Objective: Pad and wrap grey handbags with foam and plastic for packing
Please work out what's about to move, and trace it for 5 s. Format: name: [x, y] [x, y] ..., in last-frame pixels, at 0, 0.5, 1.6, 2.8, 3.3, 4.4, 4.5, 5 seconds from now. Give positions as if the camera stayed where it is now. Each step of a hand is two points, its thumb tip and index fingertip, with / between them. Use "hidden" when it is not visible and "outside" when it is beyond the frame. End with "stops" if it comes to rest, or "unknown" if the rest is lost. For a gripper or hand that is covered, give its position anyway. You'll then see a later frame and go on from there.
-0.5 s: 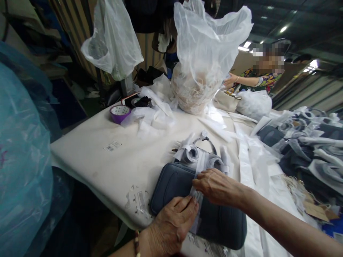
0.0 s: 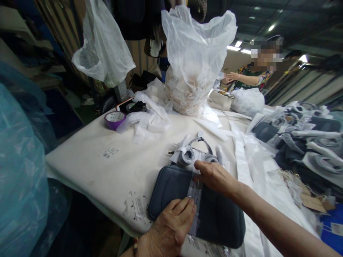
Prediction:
brown and white hang tags on string: hidden hidden hidden hidden hidden [321, 205] [331, 205] outside
left hand: [191, 230]/[197, 211] [192, 237]/[196, 220] [186, 151]/[179, 151] [225, 168]/[222, 166] [225, 172]/[223, 167] [223, 176]/[219, 173] [223, 176]/[220, 173] [234, 175]/[226, 168]
right hand: [199, 179]/[198, 175] [208, 237]/[193, 233] [180, 137]/[183, 138] [214, 152]/[219, 160] [214, 153]/[216, 157] [332, 192]/[333, 193] [340, 189]/[337, 189] outside

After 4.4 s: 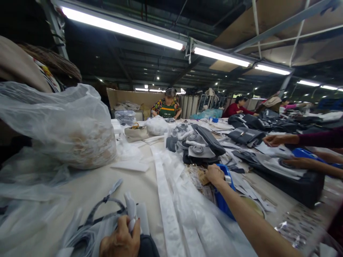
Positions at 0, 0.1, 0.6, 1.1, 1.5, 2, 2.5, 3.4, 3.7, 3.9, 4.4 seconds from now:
brown and white hang tags on string: [206, 178] [208, 175] [220, 178] [210, 220] [195, 231] outside outside outside outside outside outside
left hand: [134, 224]/[134, 220] [133, 225]/[134, 221] [135, 218]/[131, 213] [194, 210]/[190, 192] [175, 223]/[175, 227] [162, 230]/[156, 239] [180, 256]/[168, 256] [186, 254]/outside [185, 251]/[173, 256] [184, 250]/[175, 254] [179, 251]/[169, 256]
right hand: [204, 167]/[206, 166] [204, 163]/[205, 163] [209, 154]/[209, 161] [196, 187]/[197, 189] [189, 204]/[189, 204] [179, 226]/[179, 227] [187, 226]/[189, 230] outside outside outside outside

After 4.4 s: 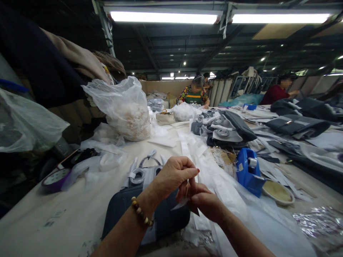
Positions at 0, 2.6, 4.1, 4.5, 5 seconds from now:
brown and white hang tags on string: [186, 204] [167, 161] [160, 170] [154, 167] [150, 158]
left hand: [201, 171]/[195, 174] [152, 154]/[153, 154] [156, 166]/[157, 159] [147, 169]/[149, 164] [143, 167]/[138, 159]
right hand: [191, 199]/[180, 198] [157, 157]/[154, 155] [154, 166]/[152, 160] [157, 160]/[155, 156] [155, 156]/[153, 160]

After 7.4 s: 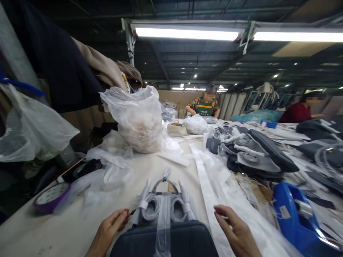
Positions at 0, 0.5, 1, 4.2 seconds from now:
dark grey handbag: [163, 234] [163, 234] [163, 234] outside
white foam sheet: [174, 158] [175, 156] [195, 170] [197, 225]
right hand: [215, 214]/[212, 210] [181, 165]/[182, 162] [212, 175]/[208, 178] outside

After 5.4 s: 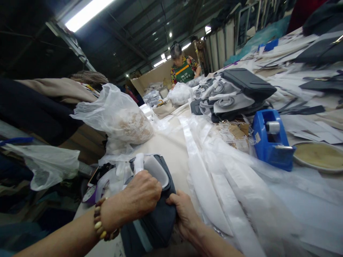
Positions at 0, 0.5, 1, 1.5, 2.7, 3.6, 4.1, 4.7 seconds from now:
dark grey handbag: [147, 213] [149, 213] [144, 215] [145, 211] [147, 204] [146, 202] [146, 207] [154, 210]
white foam sheet: [157, 171] [156, 168] [153, 167] [158, 175] [170, 178] [158, 174] [158, 174] [165, 172]
white foam sheet: [212, 200] [212, 200] [212, 200] [212, 200] [205, 196] [185, 197] [187, 207] [189, 211]
left hand: [152, 192]/[151, 199] [160, 189]/[156, 197] [154, 186]/[152, 194] [160, 183]/[153, 189] [177, 211]/[174, 214] [152, 194]/[150, 202] [153, 192]/[152, 199] [164, 199]/[162, 206]
right hand: [169, 202]/[172, 198] [165, 196]/[167, 195] [164, 192]/[166, 188] [160, 209]/[163, 190] [203, 185]/[204, 179] [191, 219]/[191, 210] [195, 229]/[191, 217] [186, 213]/[184, 206]

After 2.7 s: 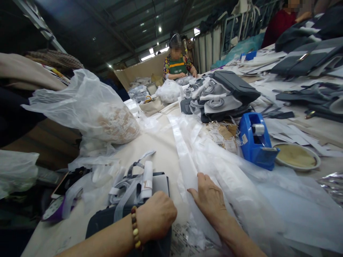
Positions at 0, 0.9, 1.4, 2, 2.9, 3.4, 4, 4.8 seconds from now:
dark grey handbag: [131, 218] [131, 217] [131, 223] [140, 225] [134, 210] [132, 204] [138, 190] [136, 184]
white foam sheet: [160, 183] [146, 181] [146, 180] [154, 178] [153, 186] [153, 189] [153, 188] [151, 182]
white foam sheet: [199, 203] [183, 215] [185, 228] [187, 231] [172, 205] [166, 198] [164, 184] [159, 182]
left hand: [167, 221]/[164, 225] [138, 206]/[135, 216] [140, 203]/[138, 212] [152, 210]/[151, 219] unknown
right hand: [194, 189]/[196, 182] [186, 235]/[185, 222] [191, 247]/[184, 229] [179, 225]/[176, 216] [171, 205]/[170, 205] [167, 192]/[166, 193] [169, 196]/[166, 198] unknown

